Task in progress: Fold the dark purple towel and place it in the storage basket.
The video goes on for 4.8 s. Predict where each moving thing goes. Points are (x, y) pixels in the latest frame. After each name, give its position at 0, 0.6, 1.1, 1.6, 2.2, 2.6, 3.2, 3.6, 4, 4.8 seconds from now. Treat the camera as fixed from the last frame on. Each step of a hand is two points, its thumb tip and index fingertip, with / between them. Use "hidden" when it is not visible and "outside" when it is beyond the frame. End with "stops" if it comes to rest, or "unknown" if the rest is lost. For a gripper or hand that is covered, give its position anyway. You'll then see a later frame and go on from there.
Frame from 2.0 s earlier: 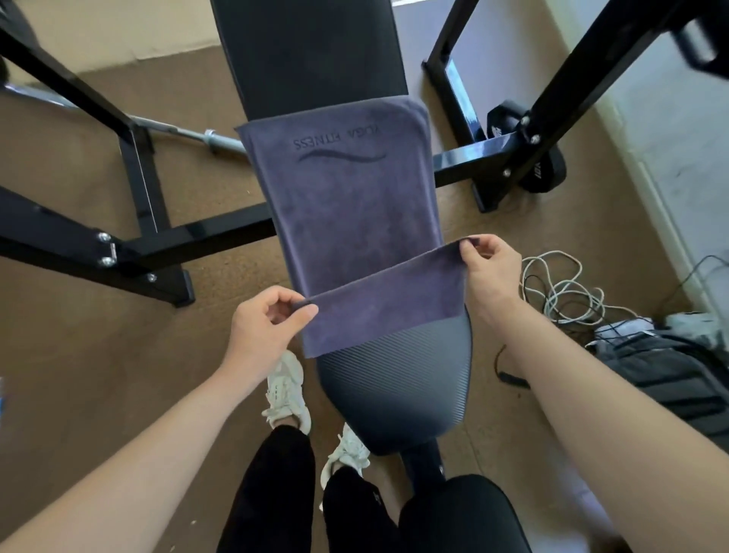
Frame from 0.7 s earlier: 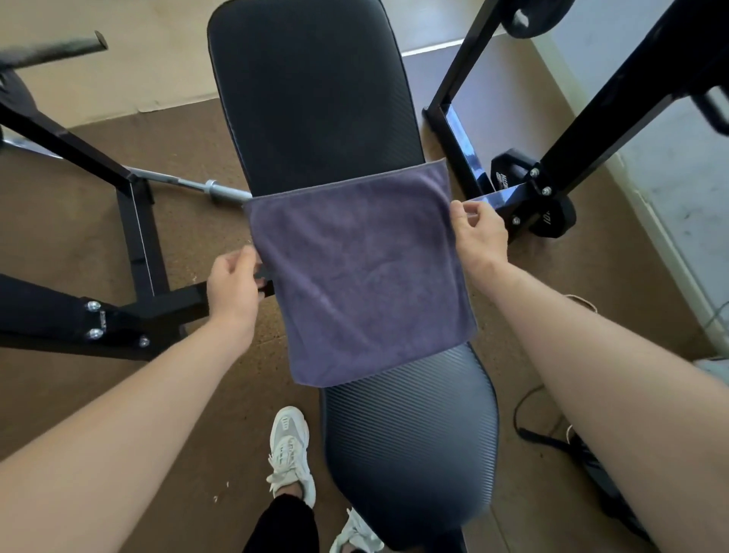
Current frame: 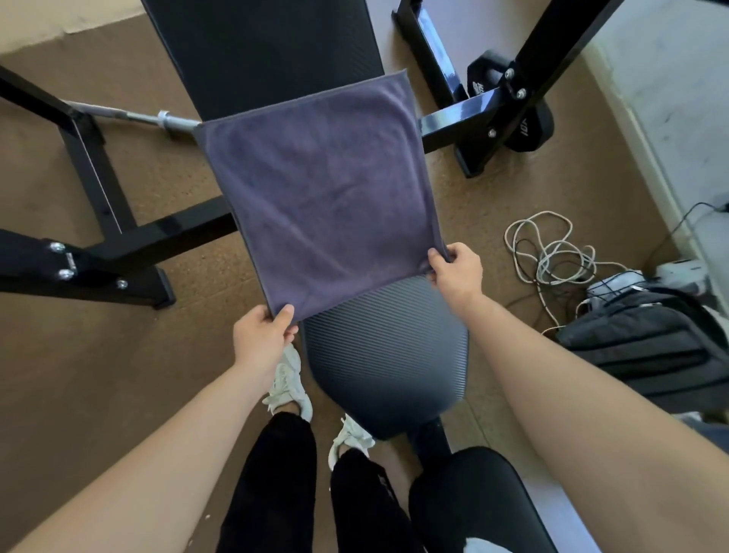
dark purple towel: (325, 192) (339, 208) (336, 195) (333, 194) (357, 253) (364, 244) (398, 276) (393, 285) (392, 297) (397, 318)
left hand: (287, 308)/(290, 314) (260, 278)/(269, 271) (232, 182)/(236, 177) (238, 209)/(228, 206) (295, 216)/(290, 217) (334, 201)/(326, 190) (412, 316)/(418, 294) (409, 352)/(413, 313) (372, 323)/(349, 277) (348, 316)/(364, 311)
right hand: (431, 252)/(436, 262) (462, 220)/(460, 213) (440, 138)/(438, 133) (417, 157)/(439, 151) (424, 310)/(432, 313) (412, 317)/(420, 288) (457, 277)/(417, 290) (426, 308)/(432, 288) (410, 298)/(434, 263) (437, 292)/(417, 304)

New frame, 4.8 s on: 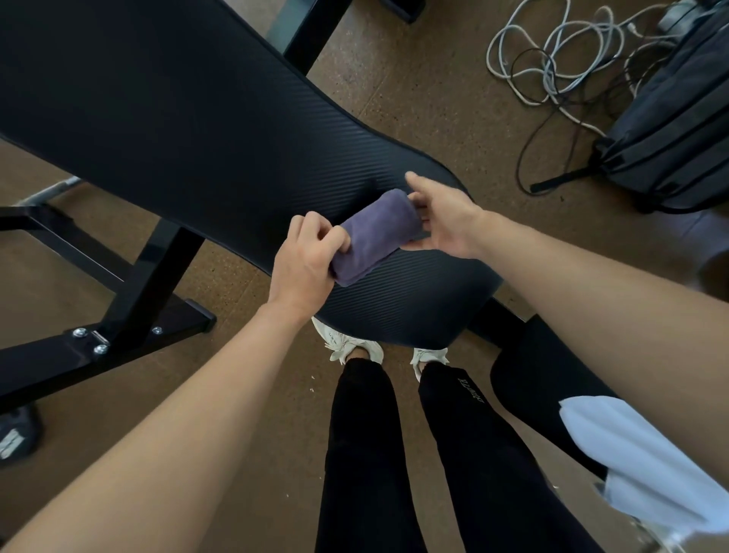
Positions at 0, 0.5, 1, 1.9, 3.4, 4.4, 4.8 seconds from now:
dark purple towel: (376, 235) (377, 233) (424, 284) outside (650, 482) (699, 521) (699, 521)
white towel: (640, 465) (640, 465) (640, 465) (640, 465) (640, 465) (681, 462) (710, 480)
left hand: (326, 261)/(335, 248) (365, 265)/(345, 253) (432, 314)/(419, 291) outside (723, 498)/outside outside outside/(707, 466)
right hand: (402, 183)/(392, 208) (389, 237)/(411, 226) (440, 282)/(421, 290) outside (657, 500)/(670, 502) (708, 506)/(711, 469) outside

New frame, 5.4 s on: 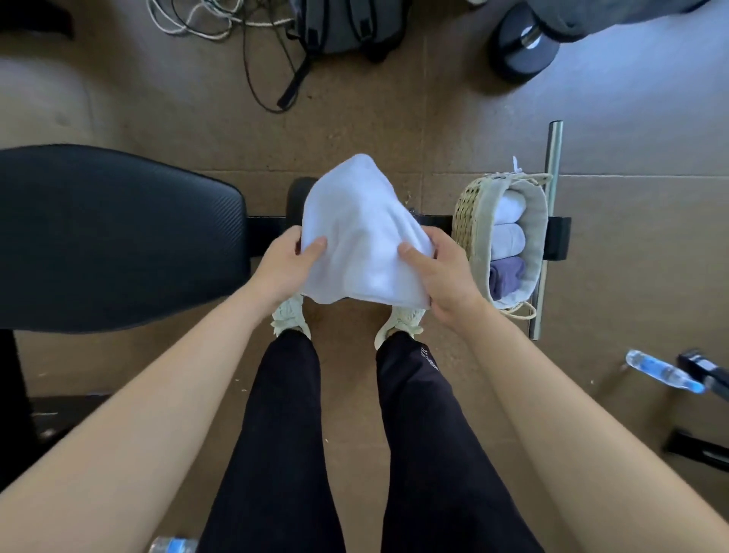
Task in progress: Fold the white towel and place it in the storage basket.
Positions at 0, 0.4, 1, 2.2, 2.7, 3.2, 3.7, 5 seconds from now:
white towel: (359, 237) (335, 227) (60, 238) outside outside outside outside (48, 252)
left hand: (323, 235)/(320, 234) (342, 278)/(324, 237) (99, 271)/(98, 291) outside outside outside outside (153, 316)/(132, 327)
right hand: (397, 245)/(401, 236) (356, 195)/(355, 191) (61, 227)/(89, 214) outside outside outside outside (160, 191)/(137, 174)

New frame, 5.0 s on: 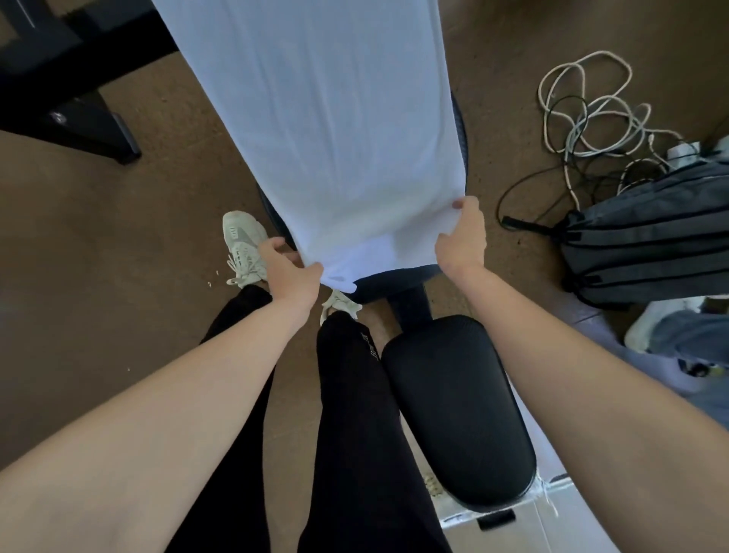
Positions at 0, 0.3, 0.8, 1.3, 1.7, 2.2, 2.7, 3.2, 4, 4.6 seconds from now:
white towel: (336, 131) (339, 148) (319, 115) (302, 19) (302, 22) (295, 13) outside outside outside (324, 95)
left hand: (315, 267)/(291, 247) (304, 284)/(306, 281) (298, 255)/(292, 258) (214, 176)/(213, 181) (240, 75)/(217, 52) (182, 36)/(200, 59) outside outside (258, 163)/(260, 167) (266, 220)/(256, 214)
right hand: (448, 236)/(455, 205) (470, 232)/(465, 233) (484, 204)/(472, 191) (429, 28)/(438, 23) (430, 15)/outside outside/(444, 3) outside outside (432, 92)/(442, 99) (443, 181)/(443, 186)

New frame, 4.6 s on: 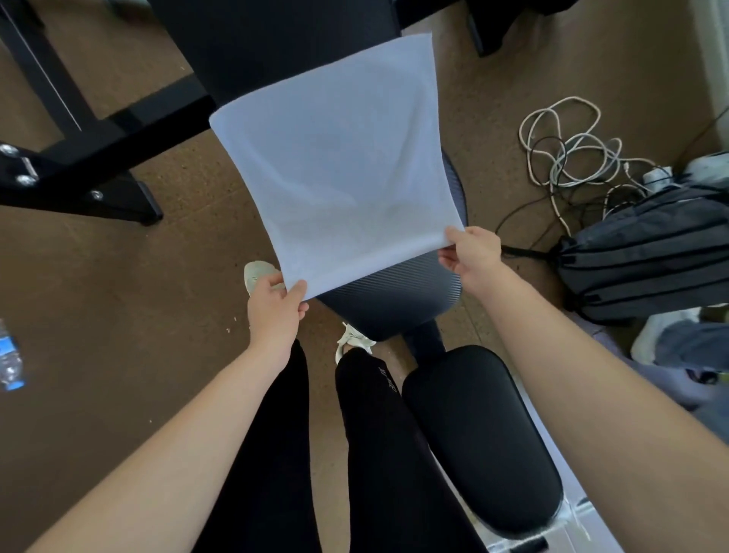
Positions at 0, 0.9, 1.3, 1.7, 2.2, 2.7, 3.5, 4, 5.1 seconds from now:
white towel: (342, 171) (351, 175) (346, 166) (344, 164) (335, 177) (362, 160) (399, 224) (359, 178) (359, 209)
left hand: (297, 279)/(288, 274) (253, 197)/(255, 196) (235, 156)/(242, 163) (273, 185)/(250, 184) (265, 160)/(256, 164) (314, 104)/(302, 97) (371, 214)/(384, 212) (334, 188)/(341, 142) (323, 230)/(341, 218)
right hand: (448, 232)/(449, 236) (456, 143)/(450, 144) (442, 93)/(441, 99) (419, 154)/(447, 134) (401, 199)/(422, 197) (397, 212)/(402, 195) (402, 241)/(396, 216) (376, 214)/(411, 199) (379, 214)/(395, 214)

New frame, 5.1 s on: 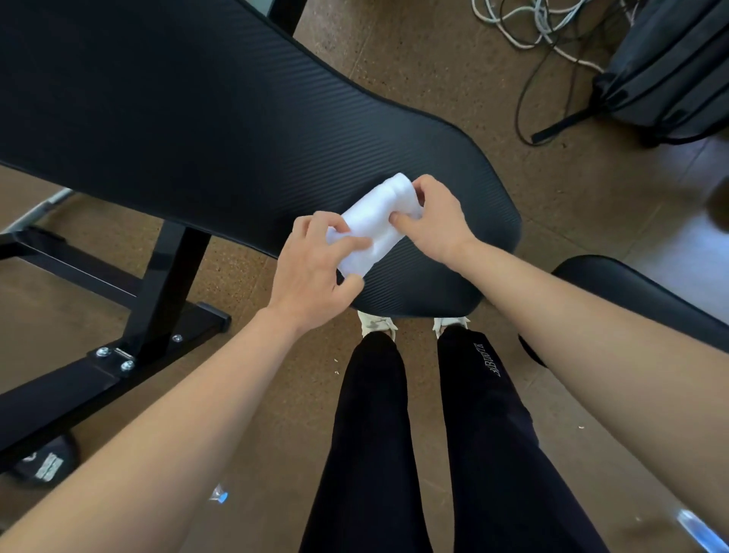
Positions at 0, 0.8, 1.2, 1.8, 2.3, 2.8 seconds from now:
white towel: (371, 225) (536, 319) outside outside outside outside
left hand: (353, 268)/(361, 244) (554, 340)/(518, 314) outside outside outside outside
right hand: (392, 215)/(407, 204) (558, 310)/(570, 285) outside outside outside outside

